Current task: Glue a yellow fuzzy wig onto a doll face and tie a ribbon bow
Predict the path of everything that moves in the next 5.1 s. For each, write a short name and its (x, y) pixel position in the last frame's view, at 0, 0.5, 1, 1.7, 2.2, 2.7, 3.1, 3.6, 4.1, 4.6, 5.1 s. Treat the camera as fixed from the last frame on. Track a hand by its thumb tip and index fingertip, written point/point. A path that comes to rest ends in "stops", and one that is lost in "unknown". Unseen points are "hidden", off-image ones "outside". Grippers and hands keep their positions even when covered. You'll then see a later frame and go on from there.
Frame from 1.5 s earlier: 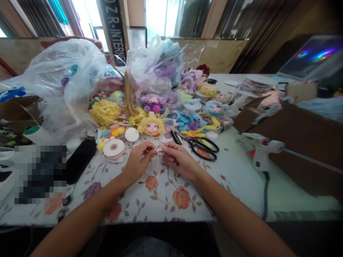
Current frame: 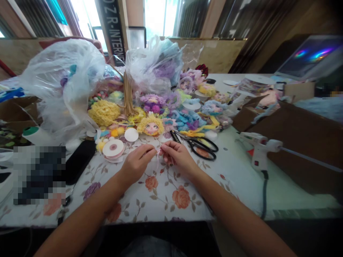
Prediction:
left hand: (151, 155)/(159, 152) (155, 162)/(163, 159) (155, 146)/(155, 149) (154, 148)/(152, 150) (150, 145)/(149, 148) (154, 149)/(155, 151) (155, 147)/(153, 150) (156, 149)/(154, 148) (154, 147)/(156, 144) (157, 147)/(156, 148) (156, 149)/(158, 149)

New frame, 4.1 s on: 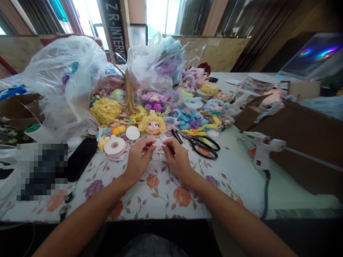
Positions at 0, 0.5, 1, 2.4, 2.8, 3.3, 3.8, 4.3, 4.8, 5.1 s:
thin pale pink ribbon piece: (158, 145) (157, 147) (160, 146) (159, 137) (161, 138) (162, 138) (161, 137) (160, 139) (157, 140) (157, 141)
left hand: (155, 145)/(157, 142) (158, 145)/(157, 146) (157, 147)/(160, 147) (156, 137)/(155, 136) (157, 141)/(161, 139) (158, 138)/(157, 138) (159, 136)/(154, 140) (156, 139)/(156, 139) stops
right hand: (163, 146)/(162, 146) (162, 147)/(159, 147) (164, 147)/(161, 146) (166, 135)/(164, 137) (164, 139)/(162, 136) (169, 137)/(165, 139) (169, 133)/(166, 140) (165, 138)/(164, 138) (161, 142)/(159, 143) (162, 142)/(160, 142)

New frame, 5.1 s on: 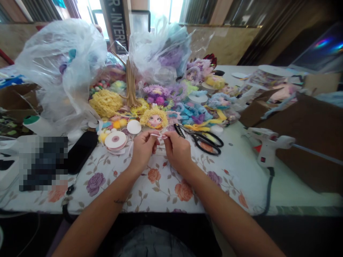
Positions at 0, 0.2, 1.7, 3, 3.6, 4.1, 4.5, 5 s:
left hand: (158, 132)/(159, 138) (159, 134)/(159, 141) (163, 130)/(157, 143) (157, 135)/(157, 137) (160, 135)/(160, 138) (161, 135)/(160, 135) (159, 135)/(159, 136) (164, 138)/(160, 142)
right hand: (165, 136)/(162, 137) (165, 136)/(163, 136) (171, 135)/(169, 143) (163, 136)/(164, 143) (166, 133)/(166, 138) stops

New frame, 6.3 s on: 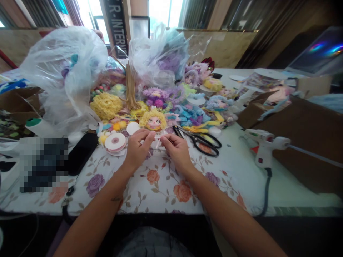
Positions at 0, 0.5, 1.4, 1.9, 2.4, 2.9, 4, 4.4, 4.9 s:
left hand: (155, 133)/(156, 143) (161, 139)/(161, 134) (158, 139)/(158, 140) (157, 141)/(157, 143) (156, 141)/(157, 142) (156, 141)/(157, 141) (160, 139)/(159, 141) (152, 130)/(152, 134) (159, 138)/(159, 136)
right hand: (161, 136)/(160, 143) (161, 137)/(158, 140) (159, 139)/(158, 140) (161, 140)/(162, 143) (162, 140)/(166, 142) (163, 140)/(169, 143) (160, 140)/(158, 142) (162, 136)/(162, 140) (162, 137)/(162, 140)

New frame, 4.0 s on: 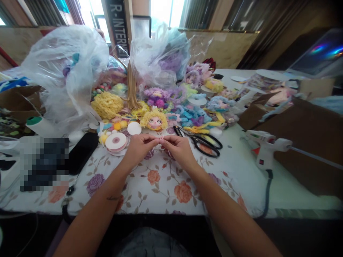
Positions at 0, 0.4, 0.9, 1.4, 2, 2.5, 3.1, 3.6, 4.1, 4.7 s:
left hand: (161, 139)/(160, 141) (153, 131)/(153, 134) (160, 138)/(160, 137) (159, 138)/(158, 139) (159, 138)/(158, 138) (160, 138)/(158, 140) (160, 137)/(158, 141) (161, 138)/(161, 138) (160, 138)/(158, 137) (157, 139)/(156, 141)

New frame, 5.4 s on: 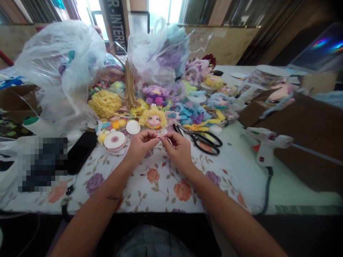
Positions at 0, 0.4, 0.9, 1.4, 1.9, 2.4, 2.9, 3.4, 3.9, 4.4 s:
thin pale pink ribbon piece: (160, 137) (161, 137) (161, 140) (158, 139) (161, 127) (160, 130) (169, 124) (169, 129) (164, 138) (163, 136)
left hand: (161, 139)/(158, 139) (159, 138)/(157, 140) (157, 138)/(155, 141) (154, 130)/(155, 136) (149, 132)/(148, 135) (149, 130)/(145, 118) (138, 133)/(141, 137) (165, 131)/(171, 129) (159, 135)/(159, 141) (148, 136)/(156, 136)
right hand: (162, 137)/(162, 140) (161, 137)/(161, 141) (160, 138)/(164, 143) (162, 135)/(160, 140) (181, 126)/(179, 129) (175, 127)/(172, 128) (198, 117)/(195, 120) (174, 127)/(172, 133) (169, 140)/(164, 134) (168, 137)/(166, 143)

